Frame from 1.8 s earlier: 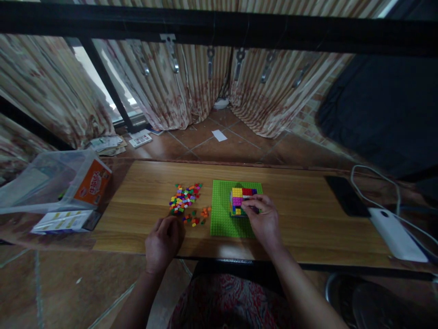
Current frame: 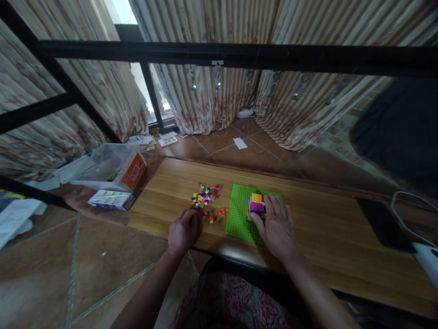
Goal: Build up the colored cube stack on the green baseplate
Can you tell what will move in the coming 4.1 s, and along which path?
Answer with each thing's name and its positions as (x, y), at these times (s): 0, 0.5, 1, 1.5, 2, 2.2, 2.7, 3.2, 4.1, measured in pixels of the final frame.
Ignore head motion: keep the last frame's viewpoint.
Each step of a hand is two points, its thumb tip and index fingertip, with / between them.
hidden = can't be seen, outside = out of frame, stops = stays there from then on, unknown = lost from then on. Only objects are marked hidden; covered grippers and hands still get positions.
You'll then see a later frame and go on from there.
small lime green brick: hidden hidden (212, 205) (273, 210) (264, 204) (264, 205) (263, 204) (276, 208) hidden
left hand: (196, 217)/(198, 216) (196, 218)/(199, 217) (196, 217)/(198, 216) (196, 216)/(197, 214) (196, 216)/(196, 214) (196, 216)/(197, 214) (196, 216)/(197, 214) (196, 216)/(197, 215) (201, 210)/(203, 207)
right hand: (250, 215)/(261, 197) (214, 201)/(210, 202) (219, 210)/(213, 205) (276, 214)/(271, 208) (265, 206)/(262, 208) (265, 206)/(262, 209) (268, 209)/(259, 207) (280, 215)/(271, 207) (266, 251)/(258, 244)

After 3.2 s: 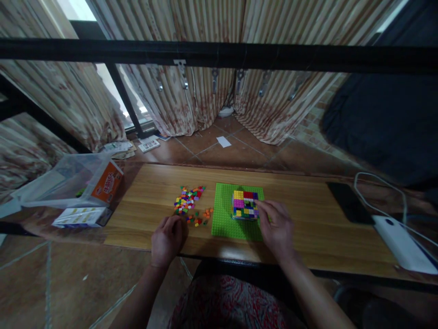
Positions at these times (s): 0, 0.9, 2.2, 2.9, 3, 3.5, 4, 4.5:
left hand: (180, 223)/(181, 221) (185, 215)/(188, 212) (236, 220)/(234, 216) (235, 221)/(244, 204) (235, 222)/(244, 204) (238, 219)/(244, 205) (242, 219)/(247, 205) (234, 229)/(239, 210)
right hand: (259, 209)/(251, 204) (250, 247)/(243, 241) (252, 207)/(248, 203) (252, 205)/(247, 198) (252, 205)/(247, 199) (252, 204)/(246, 198) (259, 214)/(255, 210) (234, 209)/(229, 206)

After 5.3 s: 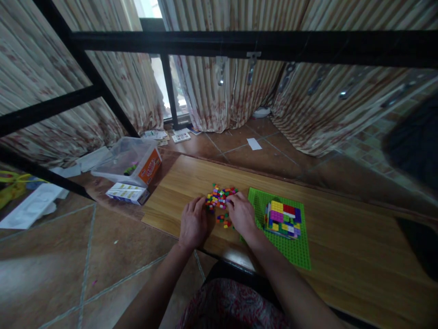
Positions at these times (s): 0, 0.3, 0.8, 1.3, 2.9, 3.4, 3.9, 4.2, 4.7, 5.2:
small light purple brick: hidden (233, 208) (233, 208) (252, 221) hidden hidden hidden hidden hidden hidden
small lime green brick: hidden hidden hidden hidden hidden hidden (257, 228) (277, 233) (291, 238) (296, 219)
left hand: (203, 210)/(207, 199) (212, 194)/(217, 187) (220, 191)/(224, 191) (228, 194)/(228, 195) (246, 224)/(249, 225) (247, 225)/(249, 225) (258, 229)/(259, 229) (276, 235)/(276, 233) (288, 241)/(290, 236) (271, 232)/(275, 224)
right hand: (228, 202)/(225, 203) (235, 209)/(230, 209) (233, 209)/(230, 211) (254, 222)/(251, 222) unknown

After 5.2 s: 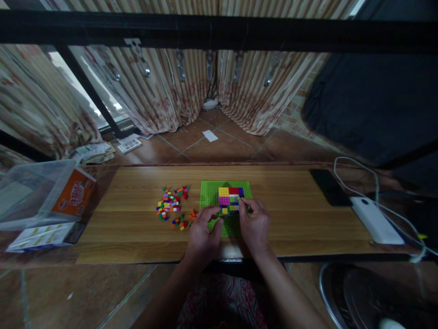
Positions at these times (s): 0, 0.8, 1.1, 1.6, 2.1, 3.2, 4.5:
small purple brick: hidden hidden hidden hidden hidden (178, 202) (242, 200)
left hand: (220, 220)/(222, 211) (215, 220)/(219, 215) (210, 219)/(213, 215) (192, 220)/(195, 214) (157, 214)/(159, 210) (176, 205)/(180, 206) (216, 225)/(216, 227)

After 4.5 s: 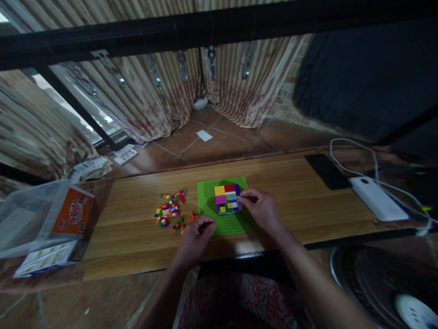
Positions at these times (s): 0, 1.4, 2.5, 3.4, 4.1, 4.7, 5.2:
small red brick: hidden hidden hidden hidden (220, 225) (239, 200) (238, 201)
left hand: (215, 225)/(216, 227) (208, 237)/(209, 238) (155, 226)/(156, 215) (156, 225)/(157, 216) stops
right hand: (240, 198)/(239, 198) (238, 198)/(243, 198) (182, 202)/(180, 202) (181, 206)/(179, 207) (223, 228)/(217, 227) (244, 202)/(239, 202) (241, 201)/(236, 203)

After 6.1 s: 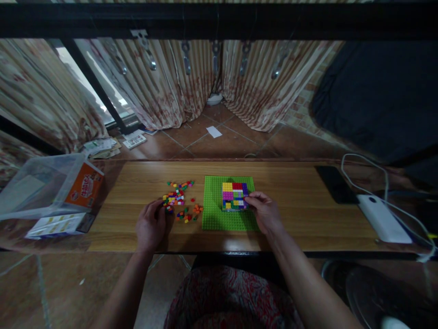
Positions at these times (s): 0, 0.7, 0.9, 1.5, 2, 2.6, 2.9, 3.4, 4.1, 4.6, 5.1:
small red brick: hidden hidden hidden hidden (184, 221) (199, 233) (217, 233) (245, 200) stops
left hand: (164, 209)/(164, 203) (164, 210)/(166, 203) (164, 210)/(167, 204) (163, 211)/(165, 204) (181, 219)/(184, 222) (201, 231)/(200, 236) (199, 228)/(200, 232) (174, 206)/(177, 206) (215, 216)/(217, 208) (249, 222)/(246, 202) (248, 225)/(245, 205)
right hand: (245, 198)/(250, 198) (213, 213)/(211, 213) (191, 203)/(184, 203) (184, 198)/(182, 198) (185, 224)/(180, 223) (198, 236)/(199, 236) (218, 236)/(216, 230) (249, 203)/(247, 201) stops

